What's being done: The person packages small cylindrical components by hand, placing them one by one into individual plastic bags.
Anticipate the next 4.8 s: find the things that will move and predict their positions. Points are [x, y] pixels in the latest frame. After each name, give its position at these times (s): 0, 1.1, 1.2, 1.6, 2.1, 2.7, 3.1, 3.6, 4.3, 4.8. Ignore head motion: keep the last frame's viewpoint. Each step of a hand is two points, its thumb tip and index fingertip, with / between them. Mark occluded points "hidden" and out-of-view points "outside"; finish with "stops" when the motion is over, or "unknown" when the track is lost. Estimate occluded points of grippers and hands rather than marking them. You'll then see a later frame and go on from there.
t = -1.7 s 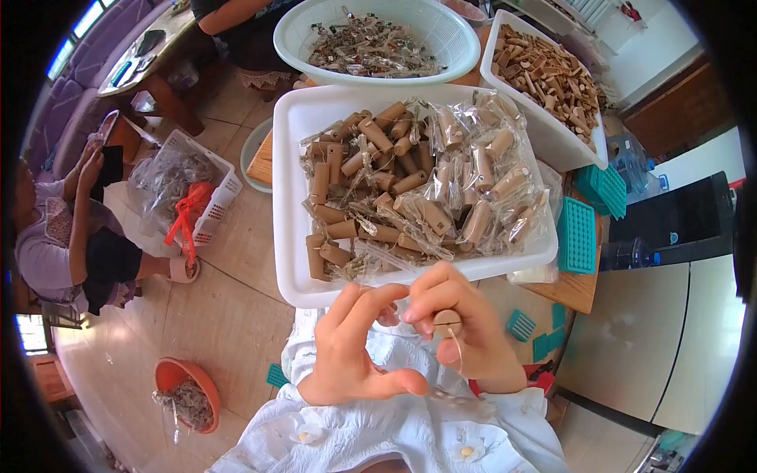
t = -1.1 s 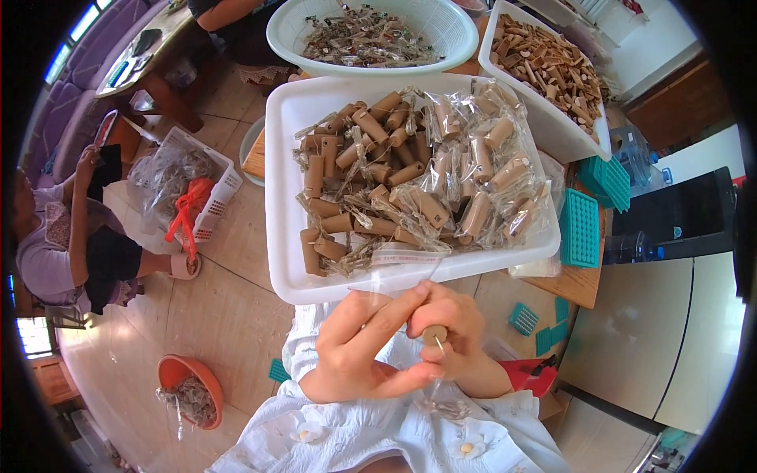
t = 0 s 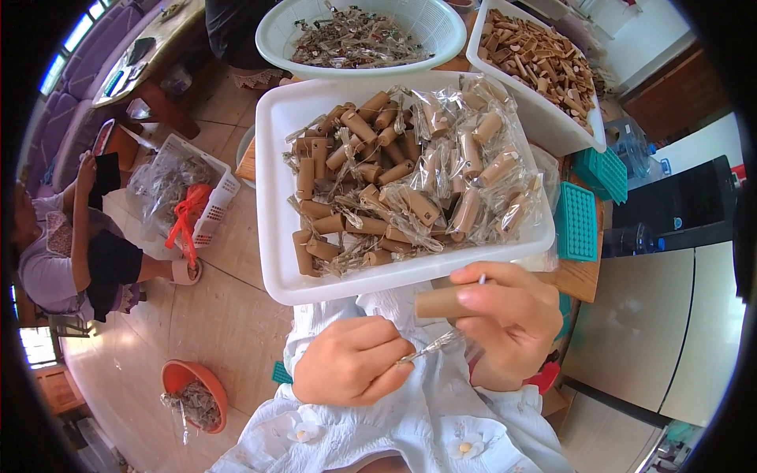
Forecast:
brown cylinder with metal chain: [450, 303] [478, 295] [467, 287] [449, 295] [440, 300] [406, 315] [399, 317] [406, 317] [430, 343] [447, 361]
small clear plastic bag: hidden [405, 299] [403, 297] [405, 303] [422, 298] [414, 303] [401, 315] [417, 316] [409, 299] [447, 361]
left hand: [407, 366]/[405, 356] [402, 324]/[368, 260] [403, 327]/[374, 264] [405, 329]/[383, 270] [418, 326]/[404, 263] [415, 334]/[397, 256] [419, 336]/[399, 257] [429, 343]/[401, 264] [410, 311]/[422, 291] [297, 303]/[298, 302]
right hand: [459, 319]/[468, 293] [478, 312]/[495, 276] [469, 307]/[492, 267] [456, 314]/[476, 272] [448, 317]/[464, 281] [420, 330]/[419, 301] [423, 355]/[406, 309] [435, 297]/[428, 272] [428, 316]/[429, 298] [447, 356]/[442, 339]

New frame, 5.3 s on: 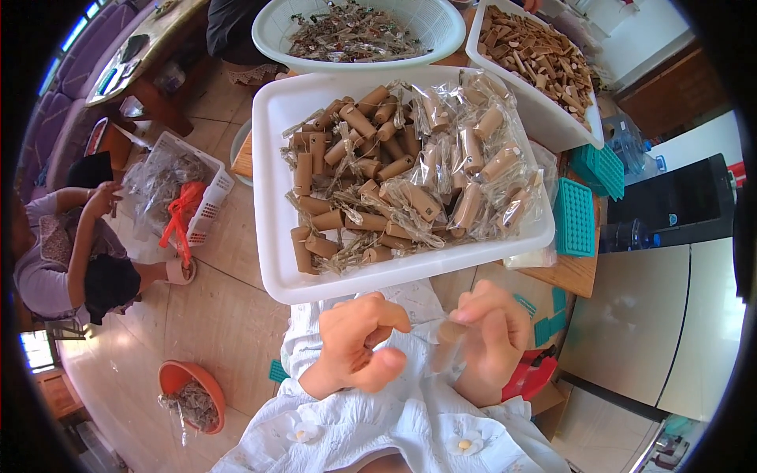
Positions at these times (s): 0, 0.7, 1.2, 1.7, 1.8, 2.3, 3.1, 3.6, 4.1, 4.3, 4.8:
brown cylinder with metal chain: [446, 346] [438, 368] [564, 193] [482, 130] stops
small clear plastic bag: [446, 346] [445, 360] [561, 193] [481, 129] stops
small clear plastic bag: hidden hidden hidden hidden hidden hidden [553, 241] [564, 264] [536, 256] [573, 249] [474, 322]
left hand: [400, 336]/[401, 328] [418, 330]/[408, 329] [236, 288]/[234, 288] [270, 278]/[268, 274] [272, 278]/[270, 273] [353, 341]/[362, 308] [459, 371]/[473, 356] [458, 366]/[472, 351] [457, 363]/[471, 348] [468, 353]/[478, 338] [460, 335]/[483, 333]
right hand: [496, 312]/[458, 317] [496, 327]/[475, 344] [581, 173]/[588, 203] [521, 126]/[531, 108] [554, 148]/[562, 132] [517, 268]/[526, 247] [565, 250]/[566, 241] [592, 260]/[589, 254] [548, 247]/[547, 241] [592, 258]/[591, 246] [480, 393]/[473, 379]

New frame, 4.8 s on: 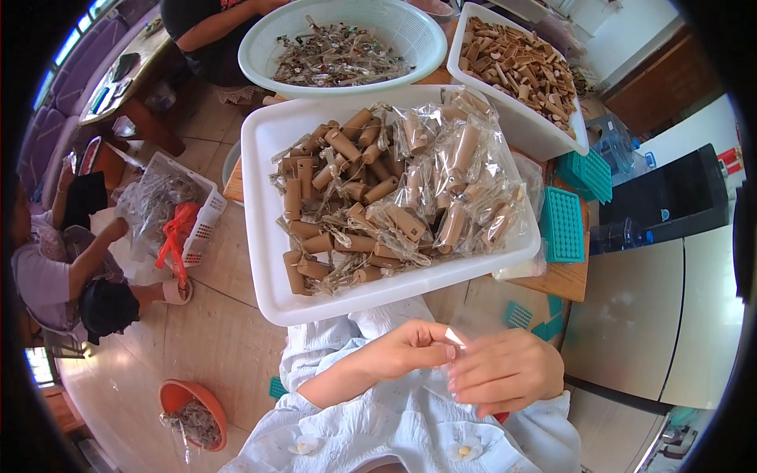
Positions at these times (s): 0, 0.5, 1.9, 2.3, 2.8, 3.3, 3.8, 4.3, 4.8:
brown cylinder with metal chain: hidden hidden [441, 282] [408, 271] [400, 304] [519, 291] [445, 306] [420, 323] [396, 314]
small clear plastic bag: [464, 337] [460, 324] [373, 297] [405, 372] [417, 355] [422, 325] [423, 326] [415, 321] [407, 302]
left hand: [451, 350]/[474, 346] [441, 329]/[447, 310] [355, 333]/[386, 332] [390, 381]/[406, 370] [404, 361]/[412, 351] [402, 338]/[402, 327] [406, 345]/[407, 308] [417, 351]/[413, 306] [403, 327]/[383, 271]
right hand: [473, 405]/[465, 392] [391, 148]/[378, 138] [428, 305]/[411, 269] [415, 284]/[397, 247] [403, 312]/[394, 285] [502, 315]/[541, 275] [455, 332]/[467, 321] [426, 336]/[434, 311] [404, 363]/[403, 310]

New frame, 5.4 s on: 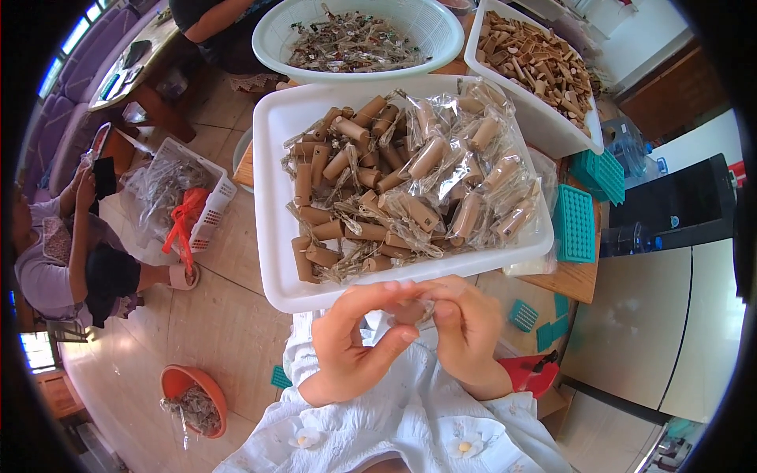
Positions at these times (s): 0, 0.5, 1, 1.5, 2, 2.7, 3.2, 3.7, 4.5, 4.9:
brown cylinder with metal chain: [408, 312] [432, 324] [455, 335] [434, 344] [441, 352] [522, 198] [522, 198] hidden hidden hidden
small clear plastic bag: [412, 312] [421, 321] [459, 338] [439, 343] [439, 349] [522, 198] [522, 198] hidden hidden hidden
brown cylinder with metal chain: [350, 129] [350, 129] [350, 129] [350, 129] [350, 129] [350, 129] [350, 129] [350, 129] [350, 125] [373, 142]
small clear plastic bag: hidden hidden hidden hidden hidden hidden [534, 265] [430, 319] [436, 361] [351, 325]
left hand: [422, 338]/[396, 287] [400, 322]/[410, 307] [385, 355]/[390, 353] [417, 334]/[411, 333] [429, 356]/[422, 346] [414, 349]/[405, 341] [431, 345]/[426, 337] [421, 342]/[459, 319] [412, 365]/[419, 351] [352, 340]/[369, 321]
right hand: [428, 304]/[416, 283] [426, 333]/[422, 318] [480, 323]/[474, 320] [461, 332]/[450, 337] [454, 371]/[489, 360] [573, 214]/[583, 198] [543, 264]/[549, 245] [459, 357]/[450, 359] [351, 132]/[353, 115] [413, 134]/[362, 137]

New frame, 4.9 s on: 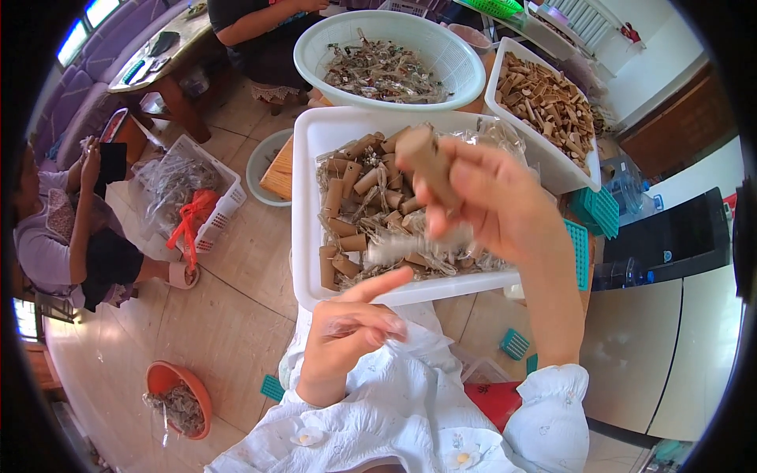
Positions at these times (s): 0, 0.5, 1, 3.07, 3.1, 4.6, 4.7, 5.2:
brown cylinder with metal chain: [429, 168] [409, 265] [518, 266] [425, 325] [428, 327] hidden hidden [448, 357]
small clear plastic bag: [381, 325] [377, 308] [406, 320] [428, 334] [428, 336] [424, 357] [424, 351] [448, 362]
left hand: [381, 339]/[397, 323] [391, 321]/[399, 307] [410, 323]/[412, 302] [433, 337]/[429, 309] [431, 335]/[430, 307] [404, 334]/[414, 320] [409, 331]/[419, 314] [284, 299]/[279, 303]
right hand: [462, 166]/[412, 162] [426, 283]/[408, 252] [507, 294]/[513, 249] [438, 343]/[439, 313] [446, 337]/[447, 301] [426, 335]/[421, 320] [424, 336]/[421, 323] [458, 337]/[452, 330]

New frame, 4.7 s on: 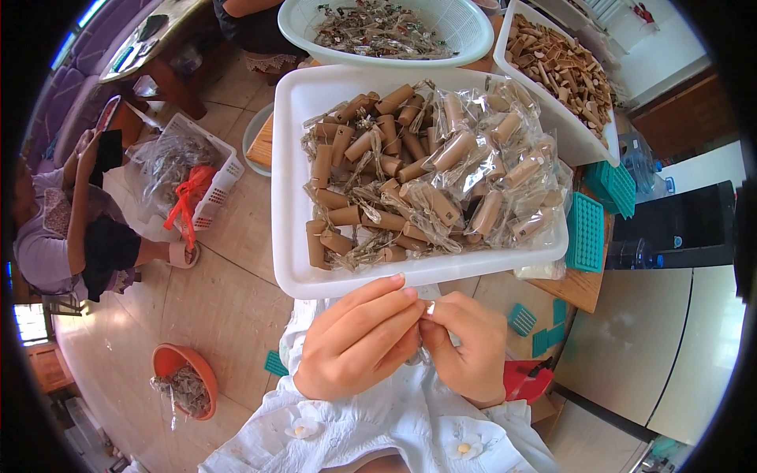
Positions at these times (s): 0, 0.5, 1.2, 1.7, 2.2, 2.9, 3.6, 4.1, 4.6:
brown cylinder with metal chain: hidden [448, 350] [451, 332] [448, 330] [442, 341] [448, 344] [448, 358] [530, 136] [530, 136]
small clear plastic bag: [422, 339] [448, 354] [446, 328] [452, 329] [445, 341] [453, 356] [454, 361] [530, 136] [530, 136]
left hand: [404, 319]/[413, 303] [262, 286]/[254, 293] [367, 317]/[387, 320] [399, 321]/[397, 316] [430, 356]/[421, 318] [414, 334]/[429, 336] [433, 378]/[427, 347] [433, 357]/[436, 346] outside
right hand: [421, 325]/[417, 311] [459, 328]/[452, 321] [488, 308]/[465, 310] [486, 307]/[461, 307] [468, 323]/[443, 326] [461, 359]/[476, 361] [431, 387]/[435, 347] [548, 149]/[561, 131] [556, 262]/[564, 246]

